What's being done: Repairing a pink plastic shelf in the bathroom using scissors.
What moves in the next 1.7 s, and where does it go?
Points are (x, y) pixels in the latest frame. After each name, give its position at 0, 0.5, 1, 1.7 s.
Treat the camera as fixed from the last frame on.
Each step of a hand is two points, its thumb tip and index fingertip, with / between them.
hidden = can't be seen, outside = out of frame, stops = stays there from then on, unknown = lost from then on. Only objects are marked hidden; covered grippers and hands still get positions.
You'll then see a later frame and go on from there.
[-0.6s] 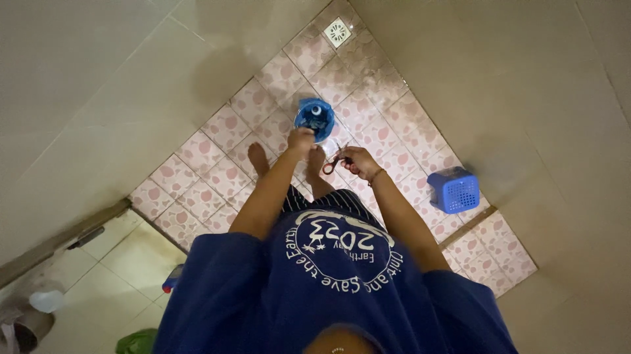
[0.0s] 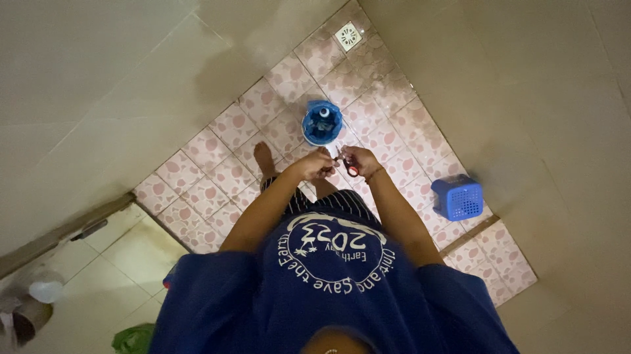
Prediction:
red and black handled scissors: (346, 163) (332, 162) (335, 141) hidden
left hand: (337, 161)/(339, 166) (320, 160)/(326, 165) (321, 128)/(338, 133) unknown
right hand: (345, 146)/(343, 149) (346, 146)/(351, 146) (338, 135)/(338, 136) unknown

